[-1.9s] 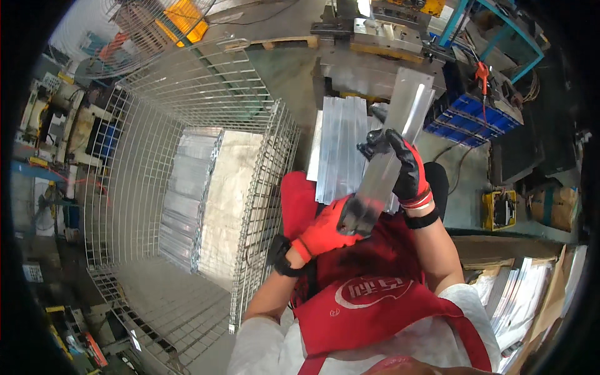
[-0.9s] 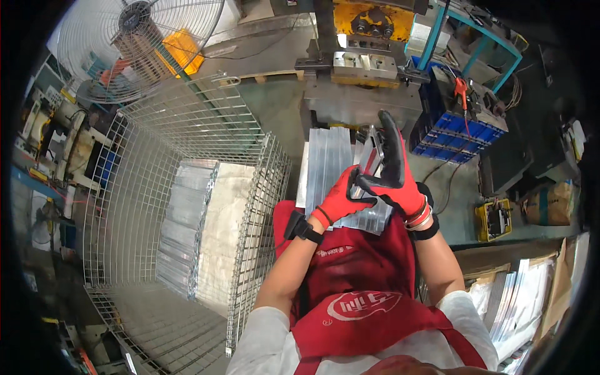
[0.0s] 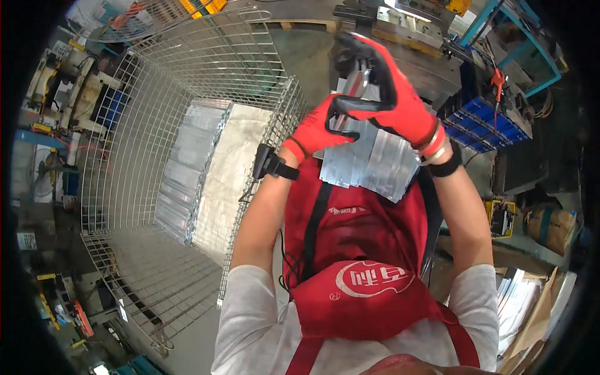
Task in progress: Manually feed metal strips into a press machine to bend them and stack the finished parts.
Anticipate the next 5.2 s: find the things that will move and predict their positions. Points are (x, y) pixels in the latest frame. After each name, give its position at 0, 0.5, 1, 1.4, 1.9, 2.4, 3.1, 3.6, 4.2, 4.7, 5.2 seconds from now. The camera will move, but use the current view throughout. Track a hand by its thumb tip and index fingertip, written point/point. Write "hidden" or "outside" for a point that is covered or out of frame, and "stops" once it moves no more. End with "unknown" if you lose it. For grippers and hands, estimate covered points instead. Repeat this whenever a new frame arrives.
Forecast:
nested pair of silver metal strips: (352, 94) (324, 101) (327, 107) (321, 103) (328, 100) (323, 125) (346, 159) (372, 168) (382, 169) (370, 155) (377, 158)
left hand: (354, 144)/(349, 102) (334, 149)/(327, 113) (338, 147)/(328, 111) (335, 147)/(328, 111) (333, 143)/(327, 113) (338, 200)/(347, 166) (331, 228)/(371, 210) (353, 216)/(382, 205) (361, 197)/(387, 193) (349, 157)/(401, 153) (366, 147)/(404, 154)
right hand: (349, 110)/(355, 39) (311, 120)/(311, 57) (322, 119)/(309, 71) (310, 120)/(310, 47) (311, 112)/(309, 54) (324, 118)/(326, 54) (358, 160)/(346, 132) (404, 148)/(343, 144) (434, 162)/(360, 155) (413, 93)/(356, 91) (412, 94)/(356, 92)

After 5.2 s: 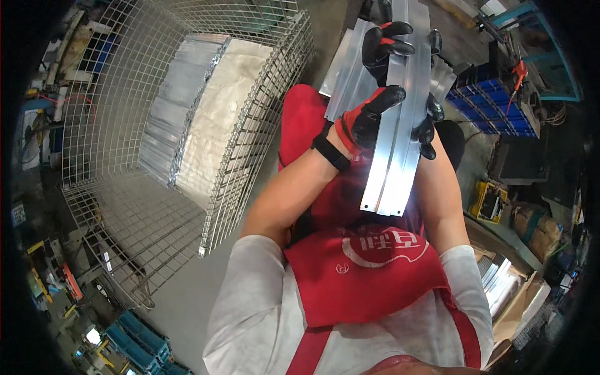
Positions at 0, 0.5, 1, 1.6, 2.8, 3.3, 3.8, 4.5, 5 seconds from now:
nested pair of silver metal strips: (403, 103) (412, 105) (425, 104) (423, 104) hidden hidden hidden hidden hidden
left hand: (397, 86)/(435, 105) (393, 124)/(414, 123) (384, 168)/(409, 150) (387, 171)/(410, 147) (373, 88)/(342, 64) (374, 85)/(346, 67) (396, 130)/(381, 116) (387, 128)/(372, 113) (387, 137)/(373, 119)
right hand: (452, 47)/(386, 30) (475, 62)/(400, 30) (492, 111)/(414, 74) (473, 92)/(403, 69) (467, 125)/(456, 111) (458, 132)/(452, 117) (435, 135)/(431, 125) (473, 123)/(469, 113) (511, 82)/(518, 87)

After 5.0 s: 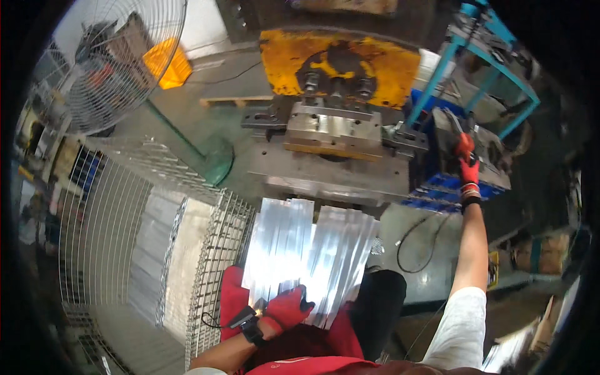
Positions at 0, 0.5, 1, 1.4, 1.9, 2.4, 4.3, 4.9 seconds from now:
orange air blow gun: (464, 143) (484, 154) (406, 210) (358, 177) (357, 168) (376, 175) (464, 147) (464, 147)
left hand: (315, 307)/(302, 290) (314, 309)/(303, 288) (317, 301)/(307, 285) (320, 298)/(309, 286) (321, 297)/(311, 282) (321, 296)/(310, 283) (309, 320)/(295, 303) (311, 315)/(319, 293)
right hand: (459, 156)/(470, 152) (474, 162)/(472, 158) (403, 220)/(407, 204) (362, 190)/(384, 189) (357, 181)/(381, 182) (375, 191)/(398, 191) (429, 212)/(434, 195) (342, 313)/(339, 300)

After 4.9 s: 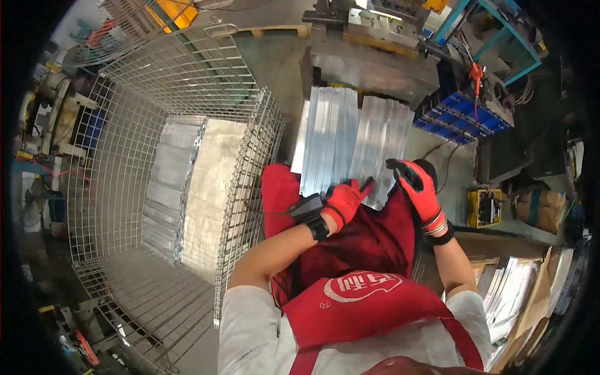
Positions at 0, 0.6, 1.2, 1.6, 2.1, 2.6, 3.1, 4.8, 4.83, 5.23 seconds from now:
silver metal strip: hidden (345, 145) (389, 100) (382, 83) (380, 80) stops
left hand: (354, 206)/(363, 179) (340, 196)/(329, 165) (360, 164)/(372, 168) (375, 135)/(377, 125) (375, 117)/(380, 131) (372, 108)/(376, 118) (371, 107)/(381, 116) (379, 125)/(375, 105) (380, 127)/(375, 102) (384, 139)/(375, 107)
right hand: (400, 179)/(396, 164) (396, 181)/(394, 168) (393, 127)/(379, 106) (385, 95)/(374, 87) (383, 86)/(376, 88) (382, 74)/(381, 85) (385, 73)/(385, 88) (383, 80)/(381, 92) stops

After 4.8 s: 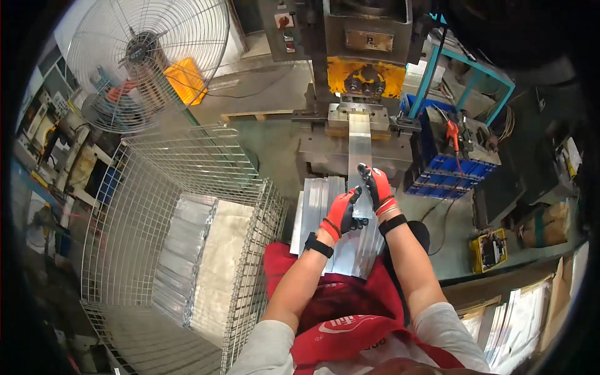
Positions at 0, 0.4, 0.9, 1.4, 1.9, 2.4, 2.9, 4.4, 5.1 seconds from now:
silver metal strip: (360, 164) (359, 165) (360, 165) (364, 201) (369, 205) (361, 164) stops
left hand: (363, 209)/(358, 188) (366, 220)/(358, 191) (364, 213)/(360, 190) (338, 243)/(332, 240) (299, 212)/(285, 189) (354, 215)/(362, 198) (358, 197)/(368, 201) stops
right hand: (363, 167)/(363, 177) (363, 166)/(363, 176) (363, 167)/(360, 173) (372, 205)/(382, 171) (374, 216)/(375, 208) (365, 154)/(367, 163) (365, 156)/(360, 155) stops

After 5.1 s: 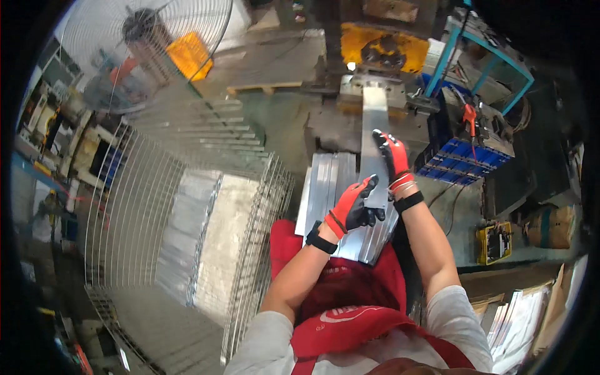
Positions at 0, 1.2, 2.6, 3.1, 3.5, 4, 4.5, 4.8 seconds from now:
silver metal strip: (375, 145) (382, 214) hidden hidden hidden hidden hidden hidden
silver metal strip: hidden (320, 204) (376, 164) (374, 152) (375, 148) stops
left hand: (372, 179)/(384, 186) (327, 244)/(313, 235) (368, 221)/(372, 201) (367, 190)/(371, 190) (373, 180)/(373, 186) stops
right hand: (381, 134)/(375, 133) (360, 240)/(370, 212) (385, 174)/(379, 170) (382, 154)/(378, 158) (382, 144)/(381, 151) (382, 144)/(378, 145) stops

